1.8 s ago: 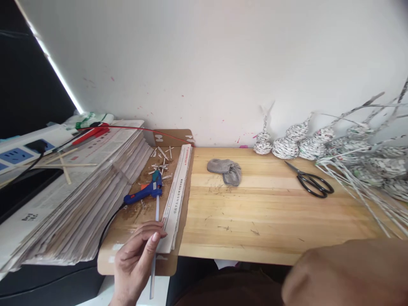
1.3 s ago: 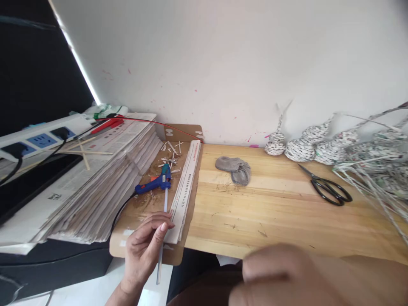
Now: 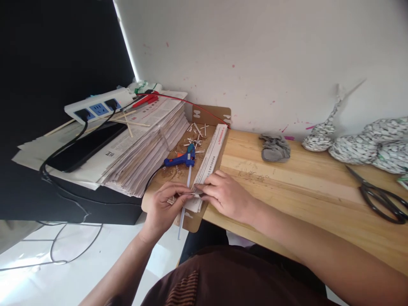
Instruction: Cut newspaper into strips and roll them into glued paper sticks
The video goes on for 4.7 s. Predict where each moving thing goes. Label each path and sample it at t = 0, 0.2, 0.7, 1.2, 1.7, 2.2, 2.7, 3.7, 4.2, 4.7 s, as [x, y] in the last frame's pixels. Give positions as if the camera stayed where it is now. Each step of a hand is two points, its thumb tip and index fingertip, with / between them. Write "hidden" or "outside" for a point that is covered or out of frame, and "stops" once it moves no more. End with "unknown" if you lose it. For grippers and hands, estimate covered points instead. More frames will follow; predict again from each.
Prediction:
grey cloth: [275, 149] [275, 149] [275, 149] [275, 149] [275, 149] [275, 149] [275, 149] [275, 149] [275, 149] [286, 147]
newspaper strip with green characters: [198, 190] [197, 187] [200, 177] [225, 179] [235, 181] [244, 198] [311, 201] [360, 276] [366, 283] [368, 284]
bundle of newspaper strips: [210, 166] [210, 166] [210, 166] [210, 171] [213, 167] [214, 166] [214, 167] [212, 178] [214, 179] [215, 161]
left hand: [189, 195]/[192, 192] [191, 192]/[190, 186] [196, 185]/[192, 176] [203, 188]/[206, 187] [223, 189]/[226, 196] [220, 186]/[223, 187] [214, 185]/[216, 182] [231, 169]/[227, 151] [221, 162]/[225, 151] [289, 154]/[287, 129]
right hand: [202, 199]/[197, 191] [204, 188]/[205, 193] [207, 184]/[215, 185] [238, 174]/[227, 171] [249, 174]/[242, 173] [254, 194]/[248, 179] [316, 180]/[309, 172] [350, 235]/[335, 227] [359, 239]/[342, 233] [357, 240]/[339, 236]

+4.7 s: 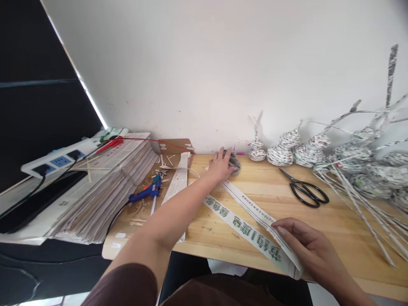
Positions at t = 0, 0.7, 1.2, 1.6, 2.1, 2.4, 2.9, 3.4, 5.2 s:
grey cloth: [233, 162] [236, 166] [235, 173] [231, 173] stops
bundle of newspaper strips: [177, 187] [177, 187] [177, 187] [173, 198] [173, 198] [174, 198] [174, 200] [176, 197] [177, 196]
left hand: [235, 168]/[230, 149] [241, 169]/[234, 163] [238, 159]/[235, 151] [181, 162]/[181, 165] [181, 161]/[181, 157] [183, 158]/[185, 154] [182, 172]/[187, 168] [182, 152]/[181, 151] [184, 237]/[195, 229]

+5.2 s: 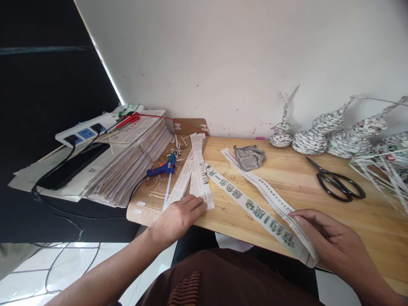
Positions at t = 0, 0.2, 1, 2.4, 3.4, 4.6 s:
bundle of newspaper strips: [193, 174] [191, 174] [187, 171] [186, 172] [184, 176] [185, 177]

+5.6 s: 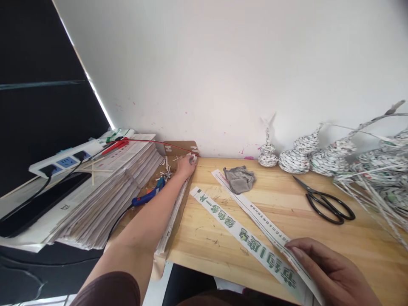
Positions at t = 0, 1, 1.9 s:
newspaper strip with green characters: [308, 294] [314, 298] outside
bundle of newspaper strips: [177, 207] [183, 188] [183, 188]
left hand: [195, 164]/[193, 157] [219, 185]/[220, 193] outside
right hand: [293, 252]/[286, 249] [295, 252]/[288, 251] [327, 293]/[311, 267]

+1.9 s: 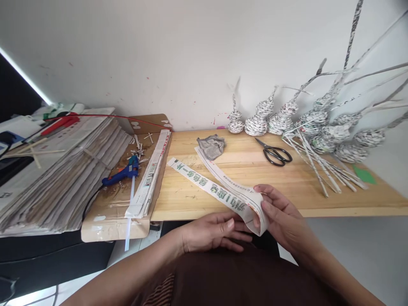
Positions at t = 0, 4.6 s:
newspaper strip with green characters: [256, 219] [203, 183]
left hand: [235, 223]/[250, 219] [228, 127]/[228, 134]
right hand: [265, 200]/[258, 190] [217, 147]/[217, 149]

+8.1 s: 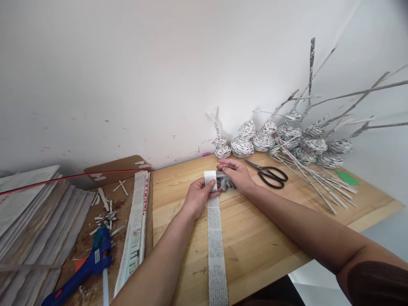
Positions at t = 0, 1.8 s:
newspaper strip with green characters: [216, 247] [214, 256]

